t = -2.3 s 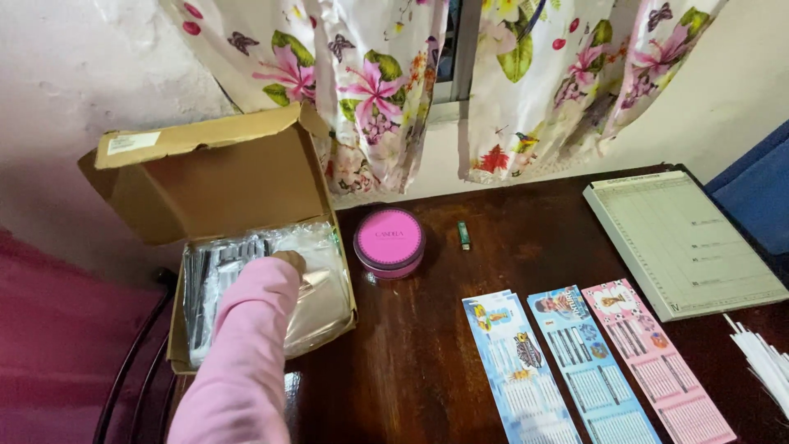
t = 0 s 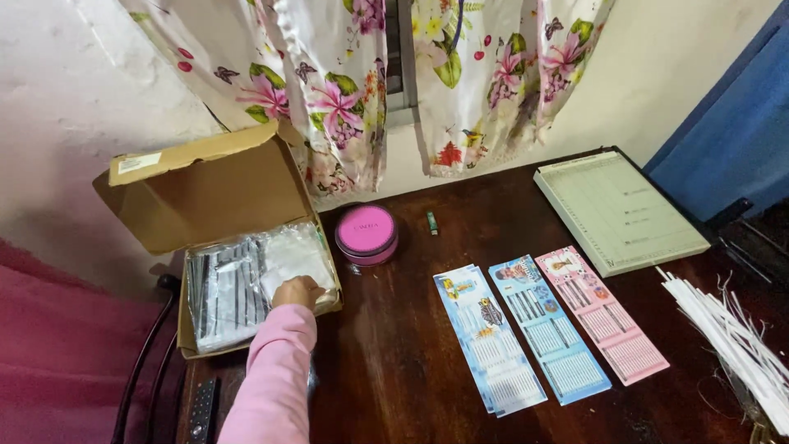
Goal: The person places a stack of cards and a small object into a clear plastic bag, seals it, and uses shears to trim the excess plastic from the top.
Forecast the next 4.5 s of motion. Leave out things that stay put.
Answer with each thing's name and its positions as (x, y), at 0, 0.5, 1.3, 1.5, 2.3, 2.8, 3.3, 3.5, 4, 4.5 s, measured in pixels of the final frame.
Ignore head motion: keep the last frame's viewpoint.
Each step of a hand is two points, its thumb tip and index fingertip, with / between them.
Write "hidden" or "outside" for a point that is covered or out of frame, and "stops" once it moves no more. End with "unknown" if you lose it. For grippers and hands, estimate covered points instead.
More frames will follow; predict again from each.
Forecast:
clear plastic bag: hidden hidden hidden (511, 429) outside outside outside outside outside outside
left hand: (321, 290)/(314, 287) (304, 280)/(300, 272) outside/(470, 437) outside outside/(432, 432) outside/(548, 405) outside outside outside outside

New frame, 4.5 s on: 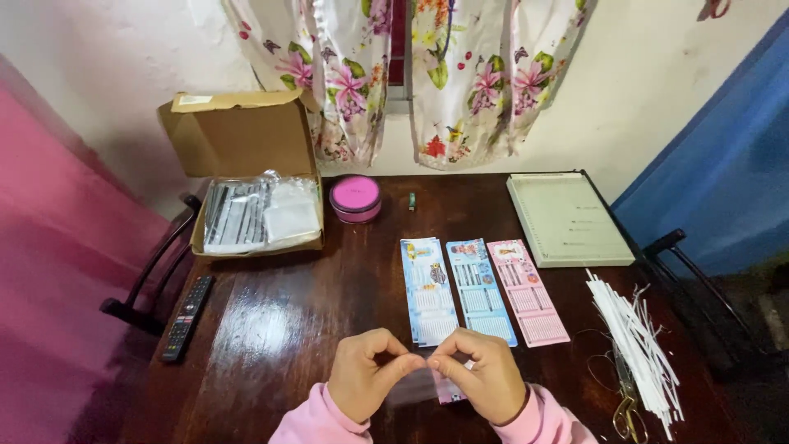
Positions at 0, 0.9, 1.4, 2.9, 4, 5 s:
clear plastic bag: (417, 380) (421, 362) (436, 348) (430, 387) (428, 402) hidden
left hand: (415, 357)/(405, 356) (349, 347)/(349, 347) (384, 359)/(390, 356) (370, 352)/(358, 327) (418, 367)/(417, 359) (415, 367)/(419, 357)
right hand: (430, 359)/(436, 362) (456, 340)/(455, 344) (494, 328)/(491, 332) (460, 351)/(460, 349) (442, 356)/(449, 362) (421, 364)/(433, 369)

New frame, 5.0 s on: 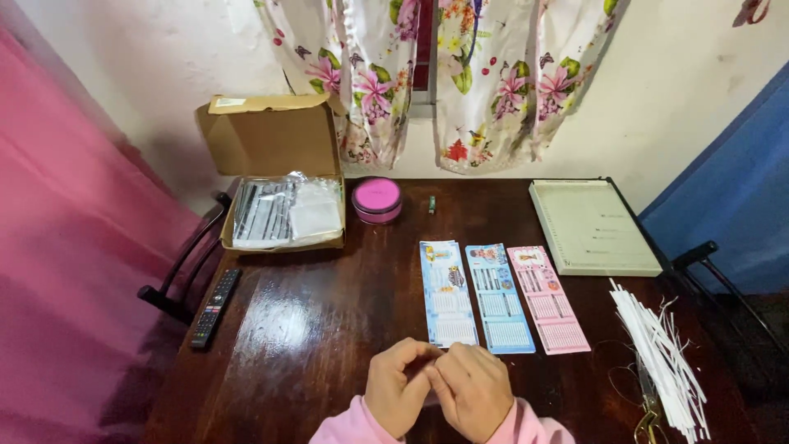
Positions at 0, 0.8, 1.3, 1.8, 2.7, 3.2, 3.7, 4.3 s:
clear plastic bag: hidden (423, 395) (430, 389) (427, 386) (435, 368) (433, 374) (431, 381) (439, 385)
left hand: (429, 363)/(433, 353) (423, 363)/(423, 339) (431, 369)/(428, 363) (420, 359)/(417, 356) (432, 352)/(430, 346) (429, 354)/(434, 346) (425, 348)/(426, 343) (447, 360)/(448, 359)
right hand: (435, 359)/(447, 364) (435, 352)/(452, 358) (445, 353)/(452, 357) (439, 355)/(444, 362) (451, 347)/(457, 345) (436, 337)/(451, 351) (452, 322)/(464, 336) (456, 343)/(460, 353)

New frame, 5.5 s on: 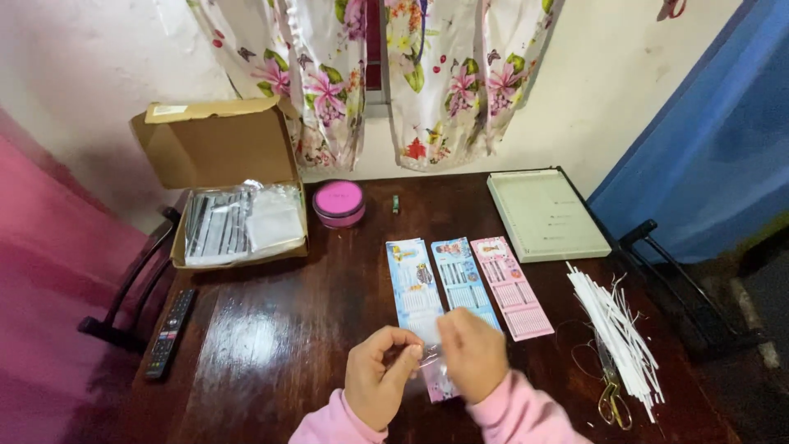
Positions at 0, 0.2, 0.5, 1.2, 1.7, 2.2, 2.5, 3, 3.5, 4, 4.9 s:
clear plastic bag: (427, 370) (424, 387) (426, 395) (435, 389) (424, 405) (427, 417) (390, 386) (417, 393) (424, 390) (428, 390) (435, 391)
left hand: (413, 352)/(415, 349) (415, 357)/(418, 344) (435, 364)/(436, 360) (442, 360)/(433, 360) (432, 370)/(434, 361) (428, 379)/(426, 378) (350, 346)/(355, 338) (397, 371)/(390, 341) (418, 357)/(416, 352) (409, 361)/(413, 352) (427, 347)/(419, 349)
right hand: (430, 346)/(437, 351) (445, 336)/(451, 345) (443, 345)/(448, 353) (450, 353)/(451, 361) (450, 357)/(452, 362) (446, 371)/(448, 368) (453, 385)/(453, 381) (421, 357)/(424, 352) (425, 354)/(432, 357) (419, 357)/(428, 359) (444, 343)/(446, 344)

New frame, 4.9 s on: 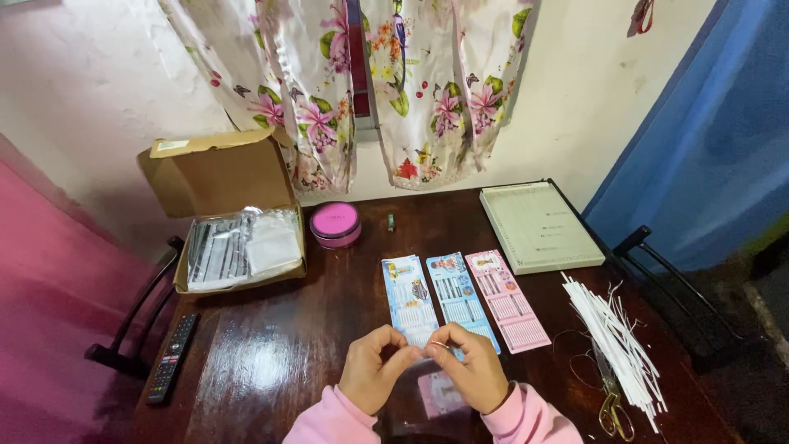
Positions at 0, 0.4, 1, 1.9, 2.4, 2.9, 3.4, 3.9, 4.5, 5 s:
clear plastic bag: (422, 395) (414, 396) (415, 403) (419, 393) (410, 390) (401, 381) (410, 379) (410, 381) (410, 395) (412, 376)
left hand: (413, 352)/(406, 354) (408, 360)/(408, 352) (398, 356)/(401, 354) (405, 358)/(399, 354) (401, 359)/(404, 349) (387, 346)/(391, 343) (407, 350)/(411, 353) (407, 356)/(408, 356) (407, 355)/(400, 367) (406, 353)/(405, 350)
right hand: (428, 346)/(431, 348) (411, 355)/(420, 357) (424, 337)/(431, 346) (427, 350)/(434, 351) (401, 358)/(418, 365) (421, 341)/(431, 350) (422, 346)/(423, 349) (413, 349)/(418, 354) (421, 352)/(434, 364) (413, 344)/(423, 346)

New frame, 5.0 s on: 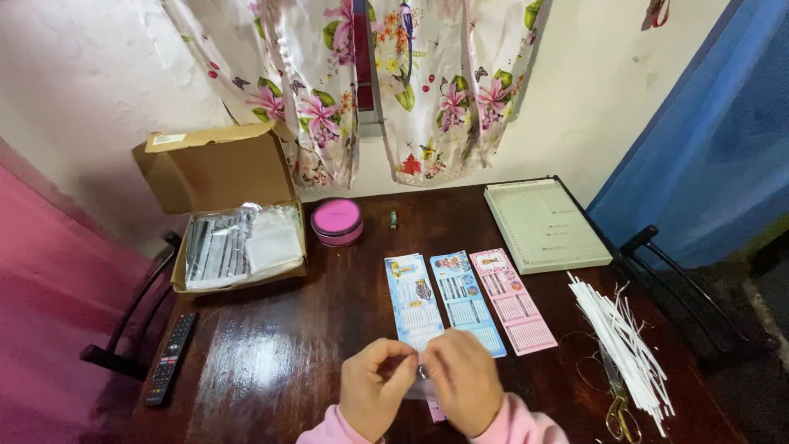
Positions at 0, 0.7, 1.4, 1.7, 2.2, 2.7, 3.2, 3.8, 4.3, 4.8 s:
clear plastic bag: (419, 385) (422, 426) (447, 440) (426, 433) (411, 410) (416, 406) (404, 418) (405, 406) (408, 394) (414, 400)
left hand: (413, 360)/(411, 357) (413, 379)/(416, 379) (439, 399)/(443, 400) (416, 389)/(416, 389) (404, 366)/(391, 380) (402, 375)/(404, 369) (395, 382)/(399, 373) (381, 365)/(386, 356) (404, 371)/(403, 374) (406, 380)/(405, 374)
right hand: (421, 353)/(431, 355) (428, 360)/(442, 371) (455, 391)/(464, 397) (427, 391)/(434, 388) (420, 379)/(428, 377) (423, 368)/(428, 364) (393, 379)/(405, 386) (412, 353)/(424, 360) (417, 361)/(424, 364) (420, 368)/(424, 362)

